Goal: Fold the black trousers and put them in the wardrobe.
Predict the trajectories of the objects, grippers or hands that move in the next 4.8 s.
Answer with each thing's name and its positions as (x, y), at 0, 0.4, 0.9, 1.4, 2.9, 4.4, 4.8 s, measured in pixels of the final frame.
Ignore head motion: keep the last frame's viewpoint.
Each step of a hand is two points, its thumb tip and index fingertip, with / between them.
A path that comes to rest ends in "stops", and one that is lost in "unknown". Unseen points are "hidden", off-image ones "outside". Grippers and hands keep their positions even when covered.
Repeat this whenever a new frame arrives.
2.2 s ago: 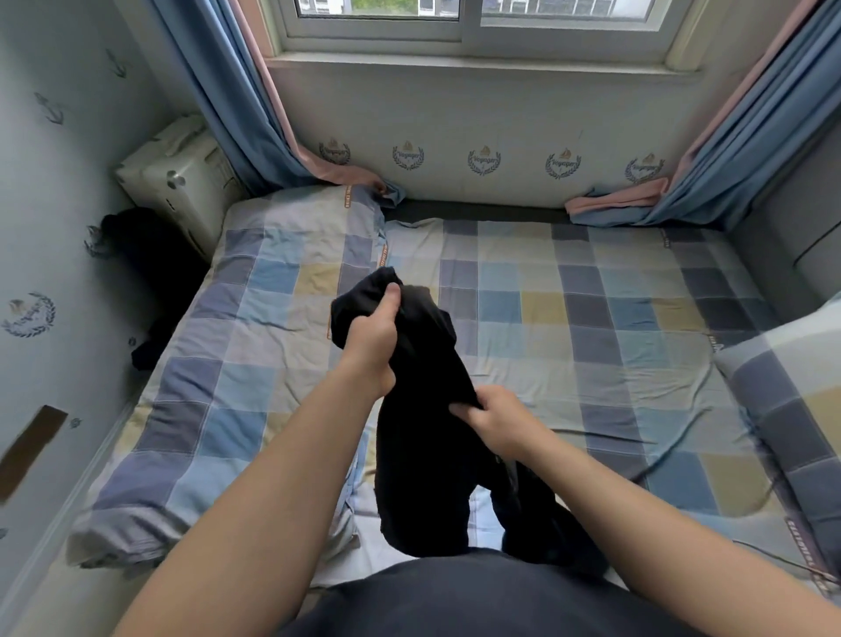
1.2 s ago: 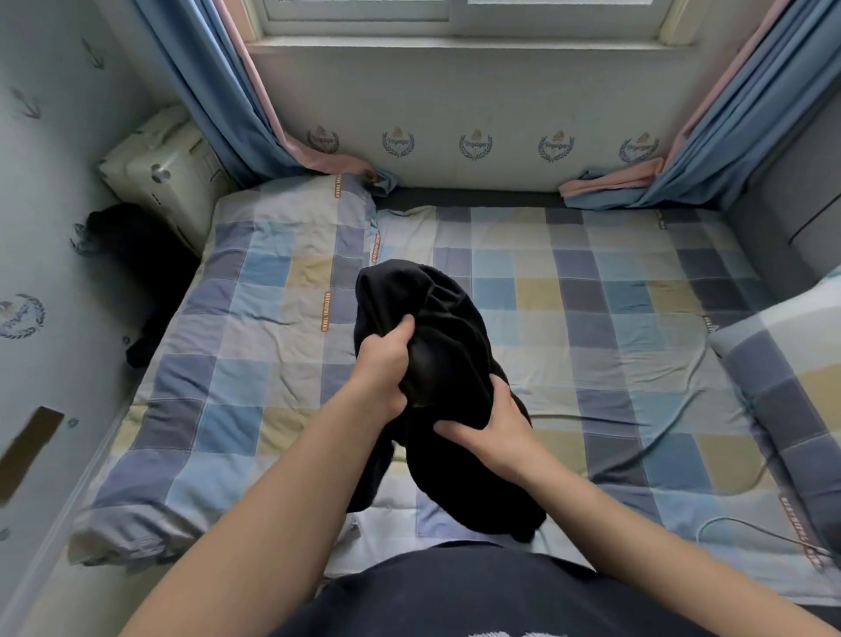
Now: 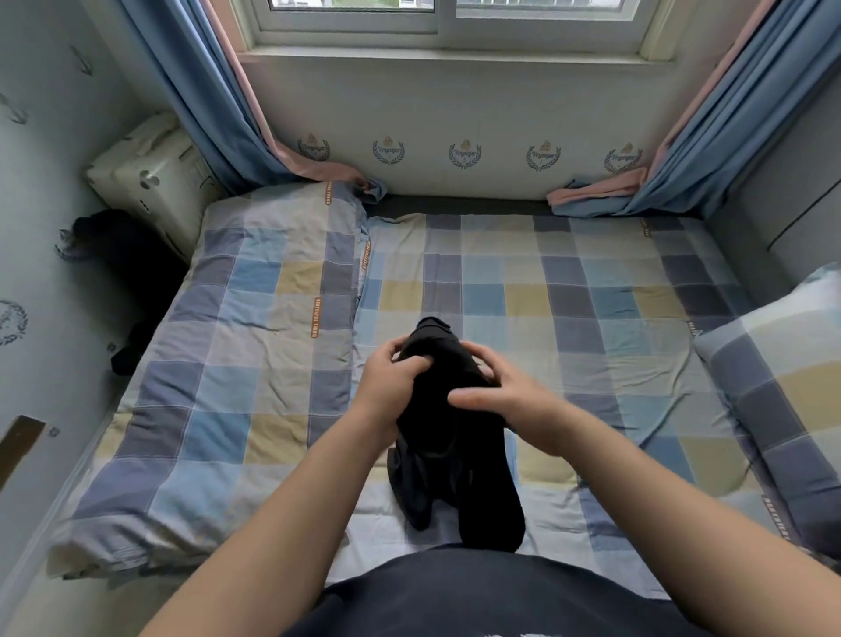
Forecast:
black trousers: (453, 433) (491, 425) (466, 425) (448, 445) (448, 335) outside outside
left hand: (428, 363)/(428, 347) (477, 377)/(457, 320) (377, 348)/(392, 345) (288, 426)/(295, 418) (283, 230)/(289, 245) unknown
right hand: (450, 394)/(449, 352) (514, 337)/(496, 335) (541, 367)/(525, 371) (612, 415)/(599, 401) (610, 253)/(617, 251) unknown

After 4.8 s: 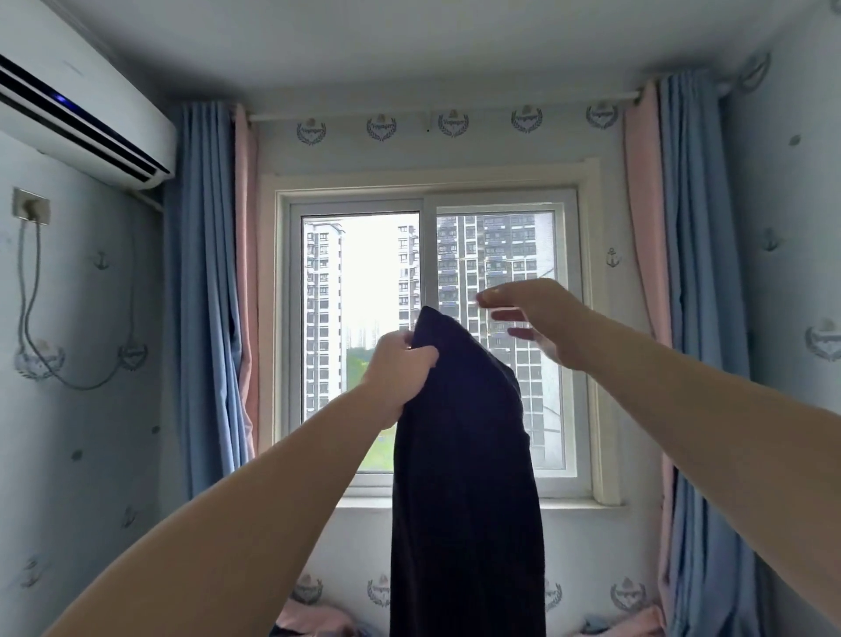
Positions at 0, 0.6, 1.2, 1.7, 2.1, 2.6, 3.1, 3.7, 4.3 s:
black trousers: (467, 493) (411, 482) (352, 491) outside hidden outside outside outside outside
left hand: (430, 365)/(440, 356) (340, 345)/(359, 337) (217, 303)/(244, 285) outside outside outside outside outside outside
right hand: (484, 298)/(479, 302) (476, 369)/(473, 368) (422, 256)/(433, 273) (282, 294)/(292, 292) outside outside outside outside outside

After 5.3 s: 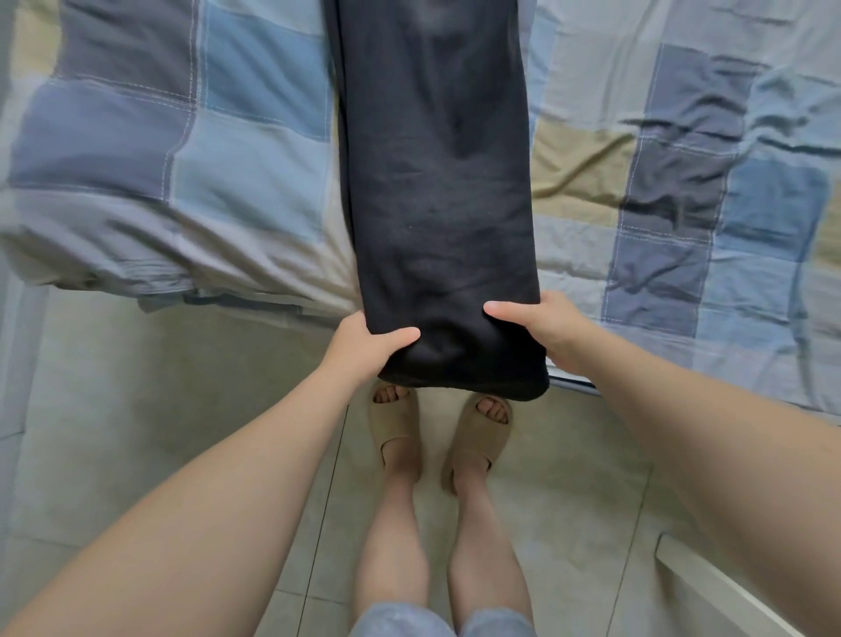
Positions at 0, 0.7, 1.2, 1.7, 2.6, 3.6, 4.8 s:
black trousers: (440, 171) (430, 262) (434, 427) outside (453, 332) (440, 127) (444, 144)
left hand: (415, 332)/(399, 315) (374, 500)/(356, 460) outside outside (193, 399)/(236, 393) outside (385, 279)/(367, 285)
right hand: (483, 309)/(487, 302) (496, 527)/(500, 496) outside outside outside/(839, 445) outside (496, 296)/(502, 301)

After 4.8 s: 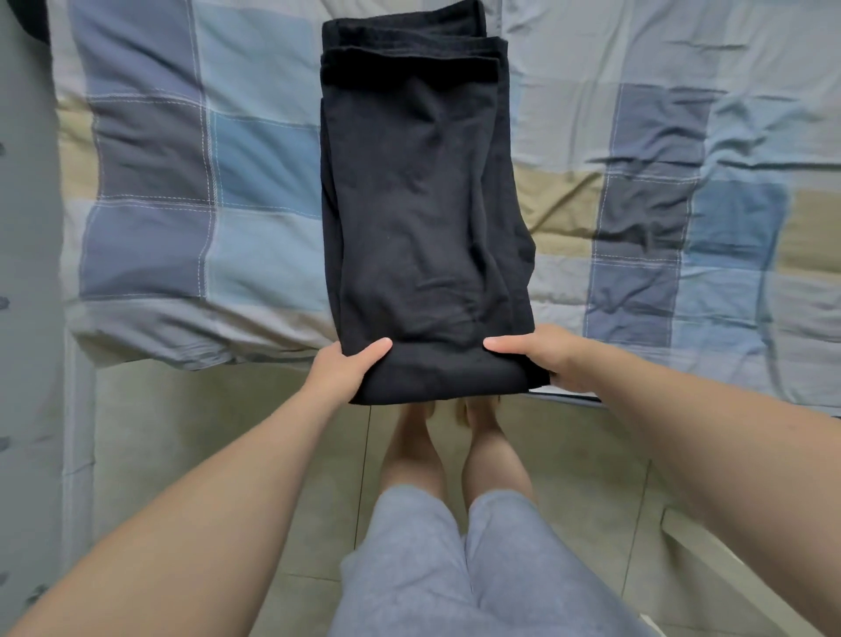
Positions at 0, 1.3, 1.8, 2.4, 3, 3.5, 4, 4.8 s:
black trousers: (427, 217) (446, 223) (432, 199) (434, 204) (450, 250) (535, 390) outside hidden
left hand: (388, 340)/(374, 341) (317, 163)/(337, 190) (423, 193)/(381, 136) (406, 188)/(333, 176) (411, 218)/(405, 257) (483, 317)/(452, 313) unknown
right hand: (482, 348)/(489, 345) (575, 162)/(558, 170) (452, 196)/(478, 151) (483, 200)/(507, 173) (506, 230)/(508, 259) (635, 417)/(621, 397) unknown

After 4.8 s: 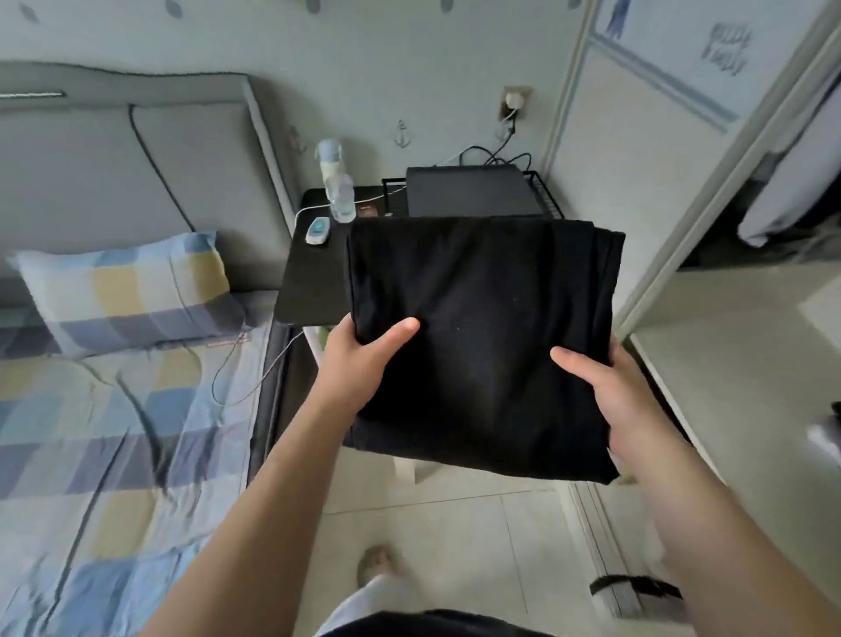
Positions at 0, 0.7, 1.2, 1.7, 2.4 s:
black trousers: (482, 344) (780, 304) outside outside outside
left hand: (414, 320)/(397, 311) (757, 250)/(738, 249) outside outside outside
right hand: (550, 353)/(558, 320) outside outside outside outside

